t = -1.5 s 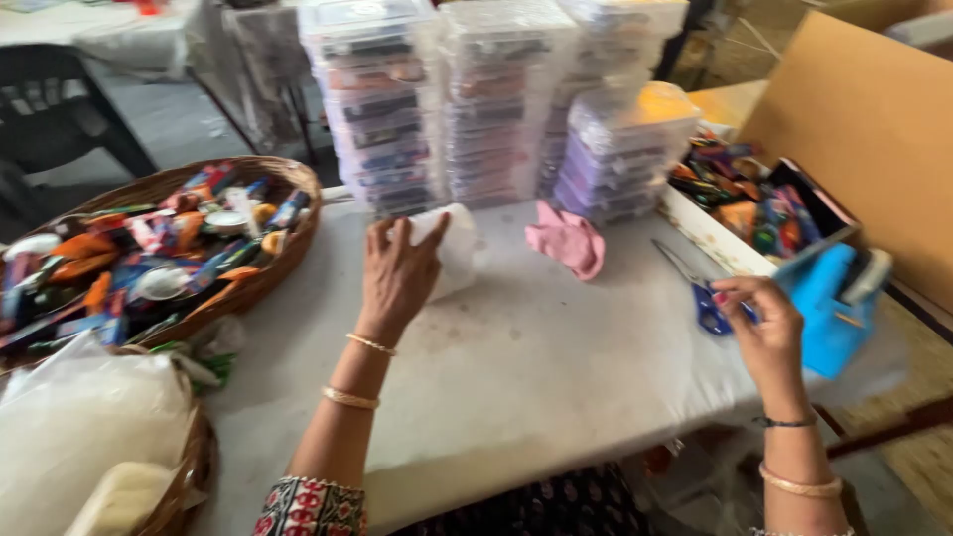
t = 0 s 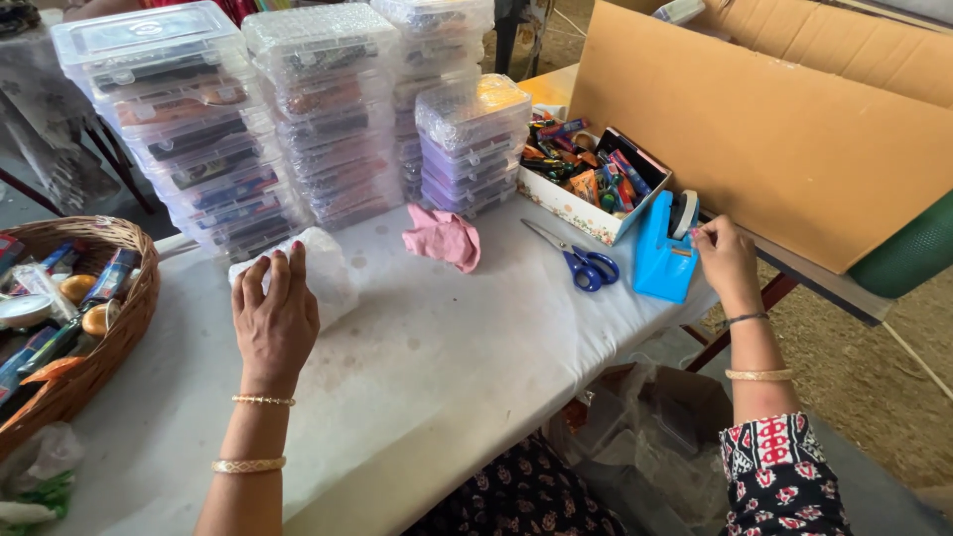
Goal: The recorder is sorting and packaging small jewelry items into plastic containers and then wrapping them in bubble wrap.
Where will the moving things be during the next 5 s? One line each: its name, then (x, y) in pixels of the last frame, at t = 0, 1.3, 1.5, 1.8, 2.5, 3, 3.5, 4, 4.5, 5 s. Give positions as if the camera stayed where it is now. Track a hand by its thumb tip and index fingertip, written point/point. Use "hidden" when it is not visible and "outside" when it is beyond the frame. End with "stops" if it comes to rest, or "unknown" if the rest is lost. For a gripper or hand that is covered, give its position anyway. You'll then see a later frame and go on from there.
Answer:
bubble-wrapped clear plastic box: (310, 280) (290, 286) (291, 287) (275, 289) (282, 282) (303, 274) (306, 275) (312, 285) (313, 286) (285, 292)
piece of clear tape: (694, 232) (448, 239) (321, 242) (299, 238) (303, 244) (318, 243) hidden hidden hidden hidden
left hand: (299, 287)/(296, 243) (298, 297)/(283, 254) (298, 297)/(286, 256) (299, 295)/(287, 255) (302, 291)/(294, 255) (306, 294)/(298, 260) (306, 293)/(297, 261) (289, 302)/(263, 257) (282, 302)/(288, 265) (274, 303)/(271, 269)
right hand: (693, 231)/(704, 235) (451, 244)/(453, 221) (319, 238)/(315, 216) (300, 237)/(295, 222) (307, 246)/(303, 228) (323, 251)/(314, 237) (315, 241)/(303, 243) (331, 235)/(325, 237) (327, 238)/(325, 246) (446, 250)/(442, 232)

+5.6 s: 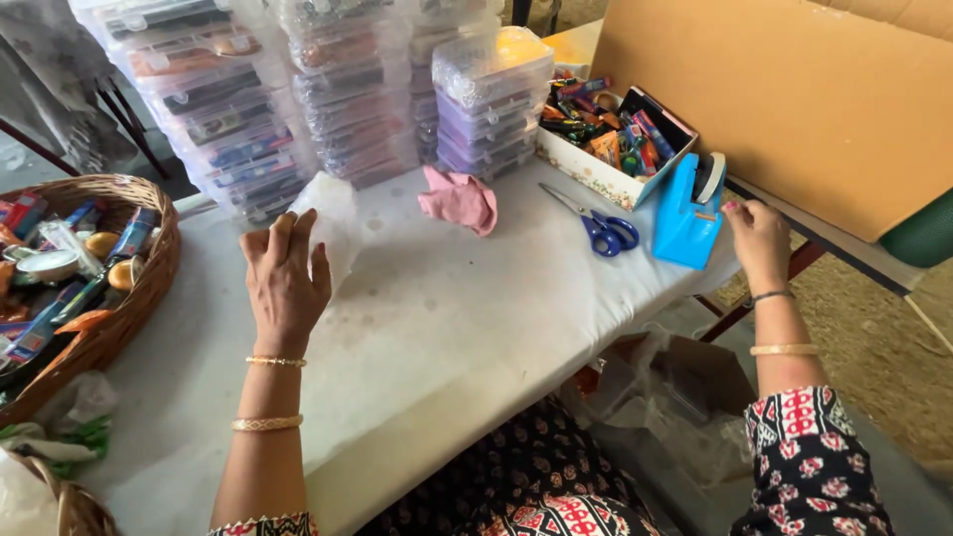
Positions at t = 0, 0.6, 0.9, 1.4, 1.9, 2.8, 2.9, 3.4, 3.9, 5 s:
piece of clear tape: hidden hidden (721, 204) (717, 213) (711, 221) (560, 223) (488, 216) (317, 212) (319, 218) hidden
left hand: (318, 248)/(312, 212) (322, 255)/(314, 217) (324, 255)/(312, 216) (318, 257)/(302, 215) (317, 256)/(294, 225) (318, 257)/(301, 230) (318, 257)/(301, 230) (321, 260)/(307, 235) (325, 260)/(310, 237) (311, 254)/(298, 214)
right hand: (729, 202)/(733, 206) (710, 202)/(720, 202) (722, 203)/(726, 207) (713, 219)/(742, 211) (710, 236)/(717, 233) (558, 230)/(571, 218) (490, 224)/(501, 206) (315, 219)/(319, 202) (322, 220)/(324, 207) (312, 226)/(291, 192)

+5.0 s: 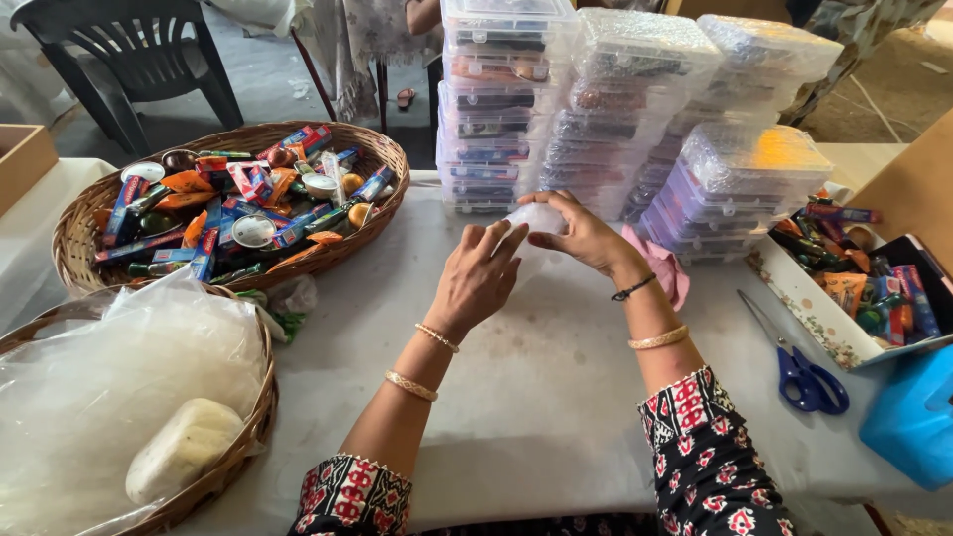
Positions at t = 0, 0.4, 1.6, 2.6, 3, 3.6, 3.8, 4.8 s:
bubble-wrapped clear plastic box: (529, 244) (527, 244) (512, 253) (515, 252) (515, 252) (504, 240) (470, 225) (481, 248)
left hand: (516, 263)/(526, 226) (509, 257)/(522, 225) (499, 245)/(498, 212) (503, 244)/(499, 213) (500, 245)/(499, 215) (494, 241)/(472, 206) (496, 265)/(515, 242) (443, 211)/(439, 209)
right hand: (527, 240)/(520, 203) (523, 242)/(522, 207) (511, 232)/(511, 214) (517, 238)/(521, 211) (515, 237)/(521, 211) (519, 225)/(523, 184) (548, 195)/(516, 193) (544, 203)/(532, 200)

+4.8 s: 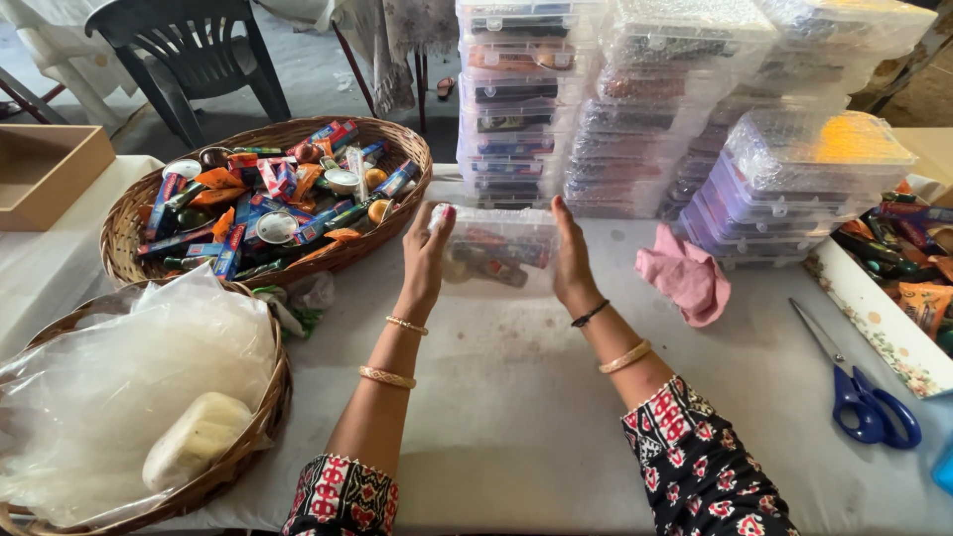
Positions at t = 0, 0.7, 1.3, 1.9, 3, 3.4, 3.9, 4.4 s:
bubble-wrapped clear plastic box: (496, 247) (501, 254) (492, 231) (499, 240) (515, 254) (514, 256) (515, 257) (504, 235)
left hand: (453, 211)/(452, 208) (453, 219)/(454, 225) (426, 215)/(446, 218) (428, 226)/(451, 231) (486, 232)/(483, 230) (486, 236)/(481, 235) (509, 266)/(491, 234) (470, 233)/(435, 204)
right hand: (563, 201)/(553, 197) (565, 213)/(552, 221) (587, 186)/(546, 195) (578, 207)/(554, 206) (533, 217)/(544, 227) (538, 212)/(536, 225) (528, 238)/(526, 215) (529, 220)/(536, 214)

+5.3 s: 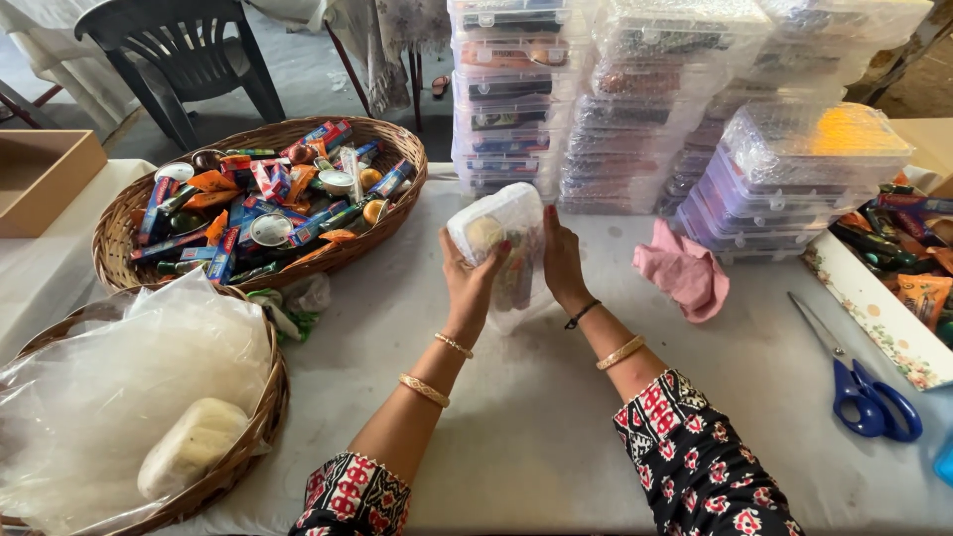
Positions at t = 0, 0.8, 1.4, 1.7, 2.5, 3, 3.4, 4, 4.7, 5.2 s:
bubble-wrapped clear plastic box: (502, 253) (506, 262) (497, 257) (487, 252) (513, 231) (504, 230) (511, 226) (789, 133) (855, 124) (845, 118)
left hand: (504, 243)/(471, 224) (507, 246)/(479, 226) (491, 242)/(463, 223) (478, 233)/(451, 219) (501, 236)/(456, 215) (511, 244)/(480, 229) (515, 244)/(484, 228) (517, 256)/(517, 240) (539, 277)/(541, 273) (547, 293)/(544, 289)
right hand: (551, 208)/(554, 248) (552, 205)/(547, 239) (550, 202)/(526, 225) (530, 215)/(525, 247) (560, 199)/(546, 241) (549, 215)/(544, 210) (559, 210)/(546, 240) (859, 168)/(827, 141) (933, 130)/(918, 165) (947, 111)/(927, 135)

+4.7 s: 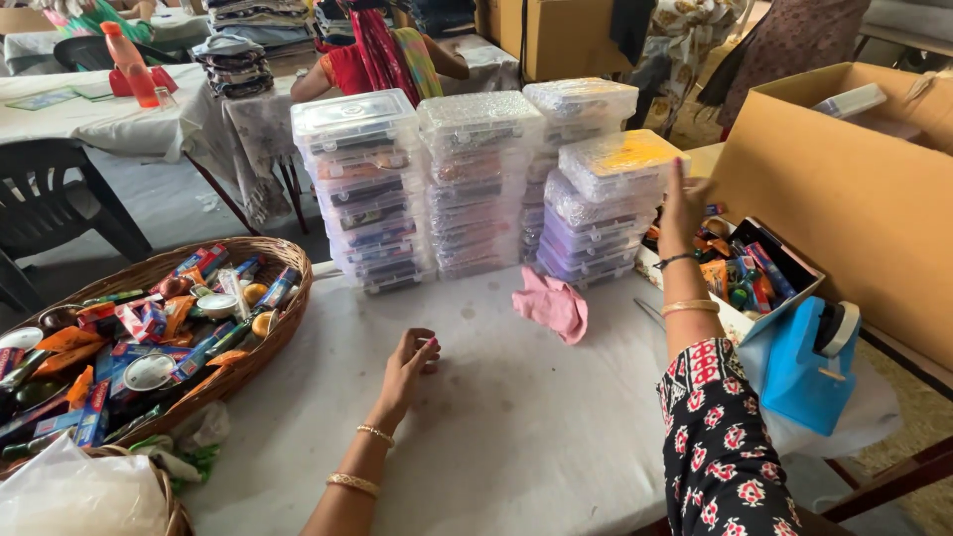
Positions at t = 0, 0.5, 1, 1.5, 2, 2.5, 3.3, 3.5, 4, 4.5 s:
bubble-wrapped clear plastic box: (621, 165) (614, 163) (621, 161) (621, 161) (621, 161) (626, 153) (457, 301) (433, 326) (416, 330) (416, 330)
bubble-wrapped clear plastic box: (603, 204) (603, 204) (603, 204) (603, 204) (603, 204) (633, 189) (603, 189) (536, 237) (485, 283) (474, 282)
left hand: (430, 340)/(433, 336) (442, 353)/(440, 349) (444, 356)/(441, 353) (451, 352)/(447, 343) (569, 233)/(537, 187) (606, 189)/(596, 142) (441, 343)/(419, 305) (423, 367)/(400, 325) (468, 269)/(436, 243) (464, 278)/(449, 253)
right hand: (672, 160)/(676, 184) (674, 146)/(673, 163) (667, 177)/(658, 173) (658, 192)/(663, 190) (652, 180)/(647, 178) (664, 170)/(650, 170) (597, 179)/(620, 137) (537, 227)/(544, 186) (498, 274)/(489, 238) (486, 275)/(489, 247)

